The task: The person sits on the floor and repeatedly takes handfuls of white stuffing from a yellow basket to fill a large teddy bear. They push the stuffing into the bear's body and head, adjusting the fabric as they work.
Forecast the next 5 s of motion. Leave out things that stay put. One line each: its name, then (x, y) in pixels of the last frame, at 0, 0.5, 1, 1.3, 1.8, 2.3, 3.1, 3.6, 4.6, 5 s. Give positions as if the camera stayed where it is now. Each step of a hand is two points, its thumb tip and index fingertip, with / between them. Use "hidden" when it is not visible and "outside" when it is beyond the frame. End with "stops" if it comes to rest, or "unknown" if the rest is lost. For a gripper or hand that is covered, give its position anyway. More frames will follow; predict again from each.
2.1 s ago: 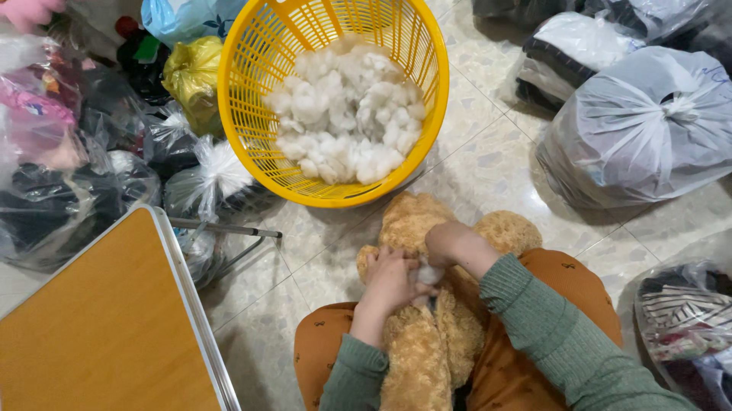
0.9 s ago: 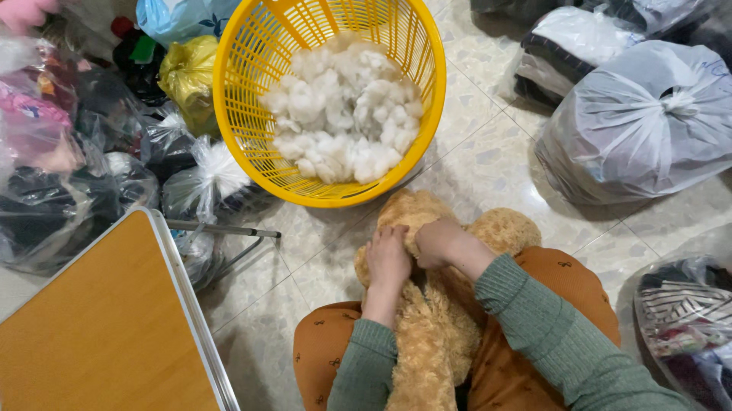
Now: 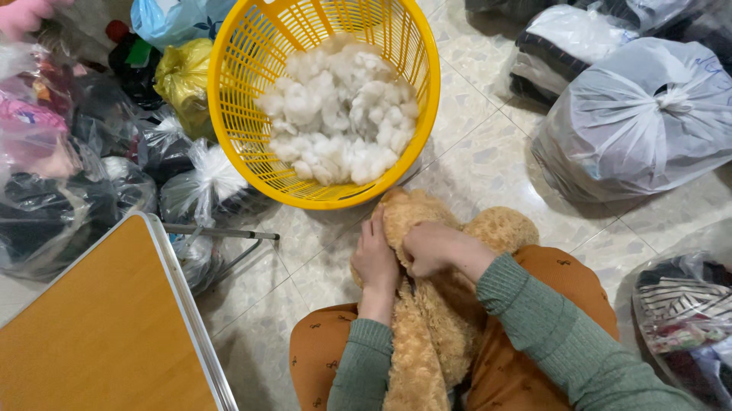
left hand: (379, 239)/(379, 210) (403, 263)/(388, 219) (392, 248)/(386, 217) (392, 264)/(377, 249) (380, 248)/(372, 235) (400, 252)/(405, 226) (403, 265)/(396, 217) (397, 251)/(384, 214) (399, 281)/(382, 263) (374, 233)/(345, 231)
right hand: (420, 268)/(423, 263) (424, 268)/(428, 260) (424, 291)/(425, 269) (430, 269)/(430, 259) (417, 268)/(428, 259) (420, 272)/(434, 267) (433, 260)/(438, 258) (440, 262)/(439, 257) (419, 279)/(420, 273) (425, 293)/(407, 287)

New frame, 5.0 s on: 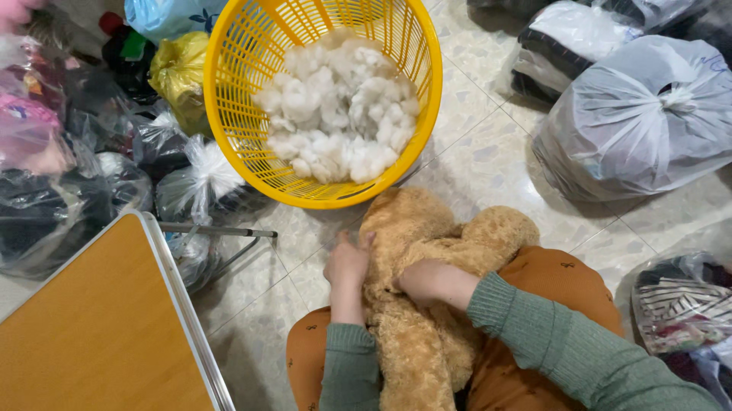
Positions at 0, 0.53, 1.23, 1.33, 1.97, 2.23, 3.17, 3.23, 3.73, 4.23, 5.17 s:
tan plush teddy bear: (428, 299) (433, 294) (429, 303) (428, 304) (426, 303) (422, 302) (426, 300) (426, 300) (420, 297) (421, 290) (432, 254)
left hand: (372, 235)/(343, 231) (380, 252)/(379, 232) (378, 258)/(378, 261) (390, 259)/(393, 260) (391, 236)/(380, 221) (382, 227)/(378, 216) (395, 253)/(394, 209) (392, 255)/(392, 209) (406, 255)/(399, 216) (377, 193)/(376, 179) (385, 169)/(357, 151)
right hand: (423, 296)/(405, 289) (430, 303)/(420, 298) (423, 301)/(418, 294) (426, 300)/(420, 295) (417, 273)/(418, 272) (442, 269)/(442, 264) (439, 263)/(434, 260) (438, 263)/(435, 263) (436, 262)/(432, 262) (417, 269)/(419, 267) (407, 281)/(411, 276)

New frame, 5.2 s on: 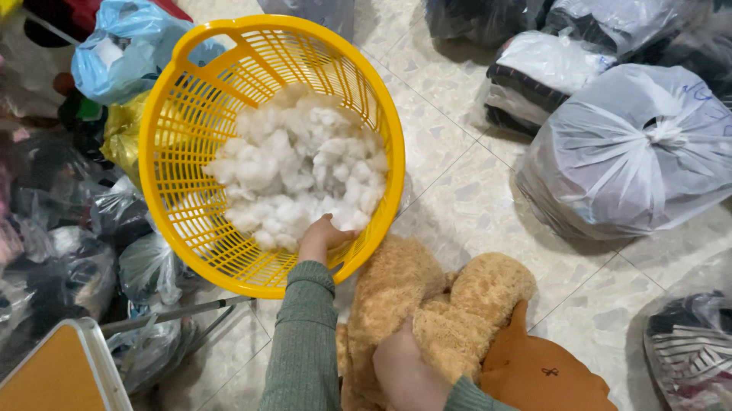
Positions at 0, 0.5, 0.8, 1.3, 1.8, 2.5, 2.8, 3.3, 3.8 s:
tan plush teddy bear: (415, 333) (415, 332) (416, 332) (413, 339) (403, 378) (406, 403) stops
handful of white stuffing: hidden hidden hidden (322, 223) (295, 296) (407, 402) (414, 397) (398, 346) (396, 362)
left hand: (358, 236)/(328, 214) (335, 225)/(335, 215) (354, 241)/(327, 219) (322, 222)/(315, 216) (274, 313)/(277, 301) (391, 398)/(391, 369) outside/(391, 369) (403, 366)/(390, 341) (392, 378)/(386, 350)
right hand: (389, 371)/(394, 360) (383, 378)/(387, 366) (387, 380)/(390, 370) (400, 371)/(399, 356) (405, 366)/(413, 350) (424, 356)/(423, 349) (425, 351)/(423, 348) (422, 347)/(422, 344) (419, 351)/(419, 342)

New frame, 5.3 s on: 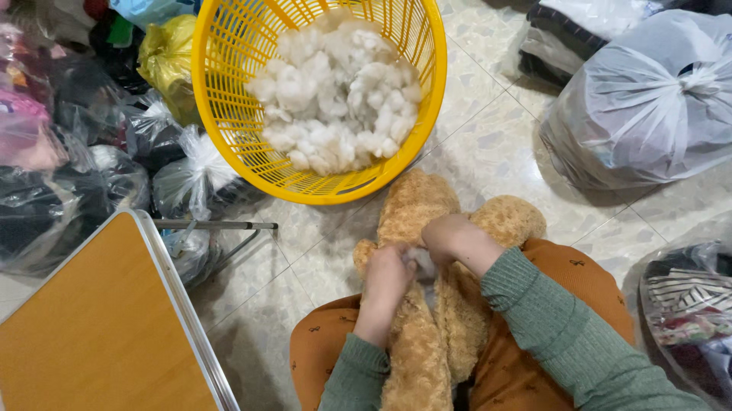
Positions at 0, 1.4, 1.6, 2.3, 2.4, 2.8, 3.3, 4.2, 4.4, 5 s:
left hand: (411, 265)/(413, 253) (387, 238)/(383, 220) (413, 259)/(395, 213) (393, 234)/(390, 209) (405, 247)/(393, 211) (389, 236)/(382, 207) (407, 253)/(390, 221) (393, 250)/(376, 211) (393, 244)/(380, 212) (384, 216)/(373, 202)
right hand: (445, 262)/(448, 257) (433, 255)/(434, 253) (434, 256)/(433, 251) (426, 259)/(427, 253) (431, 258)/(429, 253) (426, 260)/(428, 255) (425, 263)/(428, 255) (416, 270)/(429, 254) (423, 268)/(435, 252) (423, 262)/(425, 259)

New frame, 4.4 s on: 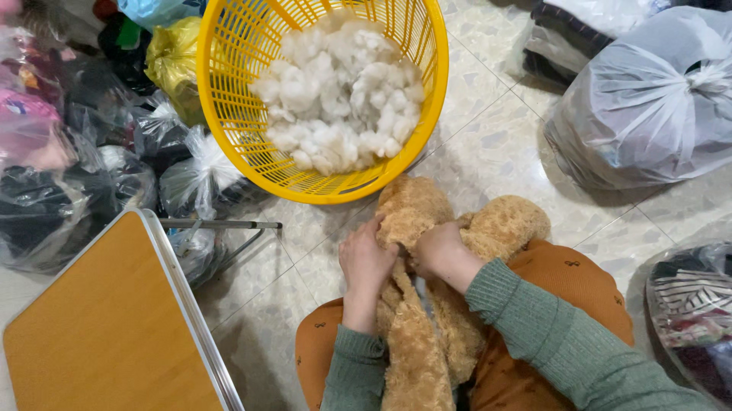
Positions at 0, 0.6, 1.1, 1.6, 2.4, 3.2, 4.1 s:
tan plush teddy bear: (433, 296) (428, 290) (423, 268) (432, 244) (433, 265) (431, 327) (420, 343)
handful of white stuffing: hidden hidden hidden hidden (324, 129) (436, 271) (414, 296)
left hand: (393, 246)/(380, 214) (383, 218)/(373, 205) (356, 167)/(336, 146) (349, 155)/(322, 128) (324, 148)/(314, 148) (423, 295)/(417, 274) (419, 330)/(409, 304)
right hand: (424, 269)/(436, 253) (425, 263)/(426, 260) (420, 262)/(420, 261) (423, 261)/(427, 260) (405, 230)/(389, 182) (451, 278)/(419, 234) (443, 318)/(410, 284)

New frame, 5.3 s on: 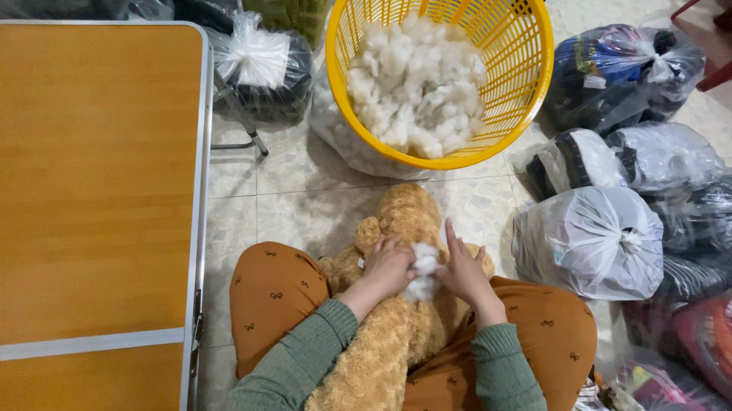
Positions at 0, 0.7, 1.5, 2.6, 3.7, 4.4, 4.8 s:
tan plush teddy bear: (396, 300) (396, 303) (397, 294) (398, 223) (397, 302) stops
handful of white stuffing: (422, 269) (418, 280) (415, 285) hidden (419, 291) (418, 287) (421, 284)
left hand: (418, 278)/(413, 271) (412, 276)/(414, 273) (409, 271)/(409, 263) (393, 241)/(388, 223) (414, 275)/(397, 248) (403, 256)/(388, 233) (412, 249)/(402, 248)
right hand: (437, 272)/(447, 224) (427, 281)/(423, 268) (423, 277)/(417, 270) (422, 242)/(411, 236) (427, 290)/(414, 265) (429, 281)/(419, 273) (424, 262)/(424, 258)

